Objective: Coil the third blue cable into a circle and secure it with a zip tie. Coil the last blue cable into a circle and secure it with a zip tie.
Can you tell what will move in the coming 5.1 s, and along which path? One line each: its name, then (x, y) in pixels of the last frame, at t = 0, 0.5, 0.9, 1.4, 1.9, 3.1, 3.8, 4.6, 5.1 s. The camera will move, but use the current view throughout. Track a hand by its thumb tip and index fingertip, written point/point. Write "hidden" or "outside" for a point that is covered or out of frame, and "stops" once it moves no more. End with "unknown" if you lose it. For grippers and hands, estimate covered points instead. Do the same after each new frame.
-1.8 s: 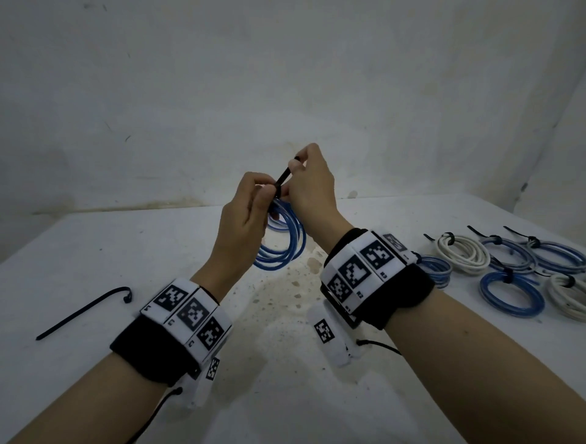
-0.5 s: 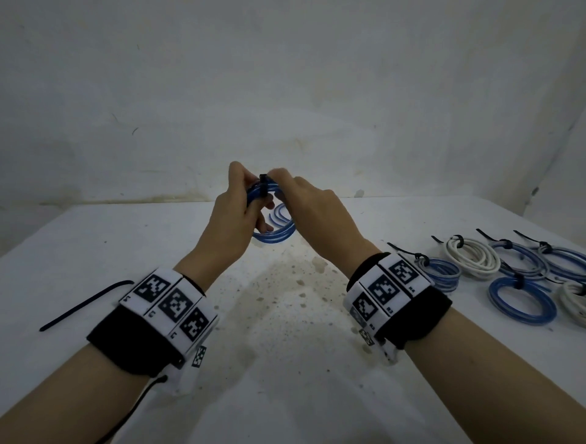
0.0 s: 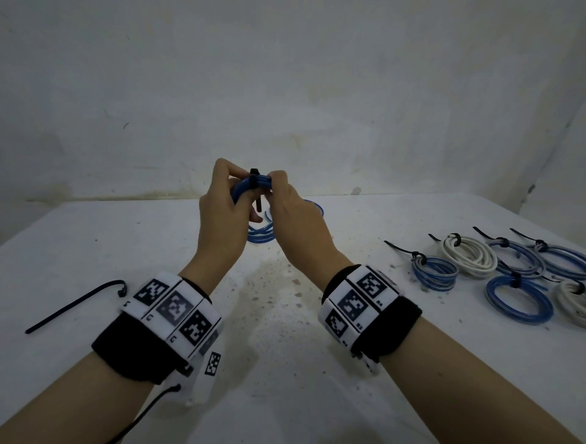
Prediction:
blue coiled cable: (255, 209) (257, 227) (269, 236) (271, 243) (284, 239) (481, 221) (456, 271) (458, 299) (462, 296)
black zip tie: (255, 183) (266, 195) (275, 205) (283, 172) (297, 175) (462, 194) (436, 247) (444, 276) (445, 277)
small blue tied cable coil: (435, 272) (435, 272) (435, 272) (435, 272) (435, 272) (435, 272) (418, 263) (421, 261) (420, 259)
left hand: (252, 183)/(248, 180) (259, 185)/(256, 189) (280, 211)/(260, 194) (278, 209)/(275, 195) (288, 199)/(288, 193) (440, 242)/(438, 246) (413, 266)/(411, 266) (420, 270)/(420, 263) (342, 226)/(346, 227)
right hand: (267, 198)/(266, 183) (259, 174)/(251, 200) (262, 185)/(265, 204) (274, 164)/(280, 175) (288, 167)/(289, 186) (508, 221)/(498, 211) (473, 254)/(475, 252) (474, 288)/(491, 282) (347, 216)/(349, 223)

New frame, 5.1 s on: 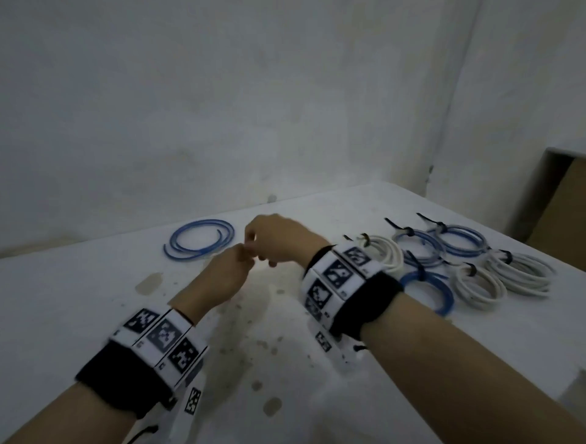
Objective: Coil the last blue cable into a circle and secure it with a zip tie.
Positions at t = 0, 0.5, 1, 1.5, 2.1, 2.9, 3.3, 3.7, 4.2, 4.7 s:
blue coiled cable: (200, 239) (203, 243) (171, 261) (165, 238) (106, 260) (145, 232) (183, 228) (118, 239) (87, 234) (87, 233)
left hand: (242, 255)/(250, 253) (145, 269)/(154, 269) (108, 223)/(134, 239) (79, 239)/(116, 240) outside (139, 289)/(147, 294) (129, 301)/(138, 317) (47, 238)/(71, 242) outside outside
right hand: (243, 245)/(249, 250) (200, 255)/(202, 257) (118, 234)/(98, 216) (156, 172)/(163, 183) (105, 285)/(150, 323) (132, 157)/(118, 165) (188, 137)/(155, 130) (91, 259)/(80, 241) (88, 303)/(71, 295) (183, 280)/(193, 270)

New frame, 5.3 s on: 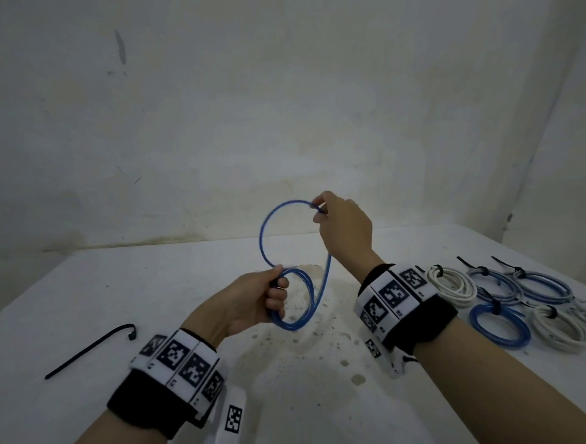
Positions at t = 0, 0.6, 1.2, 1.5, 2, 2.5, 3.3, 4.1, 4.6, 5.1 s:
blue coiled cable: (293, 279) (261, 276) (239, 220) (227, 231) (267, 277) (262, 296) (256, 254) (260, 273) (245, 289) (199, 298)
left hand: (282, 265)/(282, 284) (242, 236)/(290, 245) (209, 200)/(213, 216) (200, 206)/(200, 232) (250, 242)/(242, 266) (251, 241)/(246, 277) (224, 228)/(238, 243) (242, 228)/(249, 228) (234, 236)/(231, 231) (178, 242)/(191, 263)
right hand: (321, 211)/(313, 205) (258, 235)/(264, 232) (279, 284)/(283, 308) (306, 274)/(322, 272) (293, 228)/(294, 216) (258, 261)/(268, 258) (256, 246)/(263, 249) (251, 250)/(257, 261) (251, 260)/(244, 259) (195, 270)/(195, 259)

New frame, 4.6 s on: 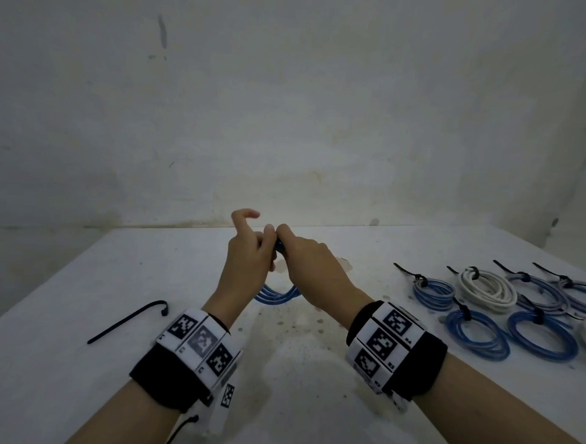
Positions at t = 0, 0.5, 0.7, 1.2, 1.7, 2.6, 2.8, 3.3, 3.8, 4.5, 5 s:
blue coiled cable: (277, 275) (233, 280) (232, 255) (162, 279) (113, 285) (154, 263) (212, 255) (311, 265) (303, 267) (303, 270) (307, 270)
black zip tie: (130, 317) (130, 317) (130, 317) (130, 317) (130, 317) (225, 256) (270, 235) (355, 236) (325, 261) (318, 231) (318, 234)
left hand: (269, 221)/(266, 216) (215, 224)/(227, 245) (198, 227)/(218, 250) (135, 245)/(150, 264) (90, 237)/(93, 248) (137, 223)/(138, 240) (202, 219)/(200, 237) (302, 227)/(300, 233) (291, 229)/(287, 232) (295, 230)/(302, 236) (301, 228)/(313, 234)
right hand: (284, 247)/(277, 245) (230, 252)/(229, 242) (225, 234)/(233, 229) (159, 262)/(152, 232) (119, 243)/(112, 235) (225, 270)/(214, 270) (265, 249)/(262, 255) (333, 252)/(339, 250) (310, 268)/(318, 265) (311, 235)/(317, 214) (320, 228)/(323, 194)

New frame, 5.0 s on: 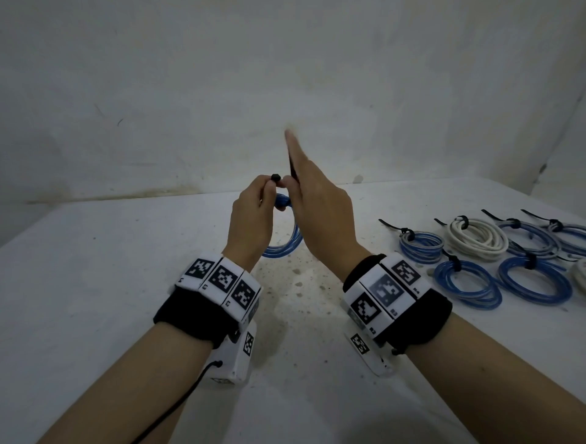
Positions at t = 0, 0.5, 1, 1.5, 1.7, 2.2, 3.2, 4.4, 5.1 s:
blue coiled cable: (279, 228) (274, 230) (273, 236) (272, 236) (271, 237) (268, 243) (299, 241) (368, 239) (377, 201)
black zip tie: (287, 181) (274, 197) (275, 200) (270, 201) (273, 203) (275, 205) (299, 179) (363, 180) (374, 177)
left hand: (268, 179)/(284, 186) (259, 183)/(273, 190) (266, 184)/(281, 201) (260, 188)/(271, 207) (271, 188)/(277, 208) (276, 195)/(285, 210) (295, 187)/(302, 212) (366, 201)/(371, 189) (398, 217)/(368, 178)
right hand: (289, 175)/(289, 131) (279, 190)/(282, 189) (278, 185)/(282, 190) (276, 189)/(282, 193) (278, 188)/(283, 191) (280, 194)/(288, 198) (295, 150)/(304, 164) (356, 150)/(356, 161) (390, 189)/(388, 177)

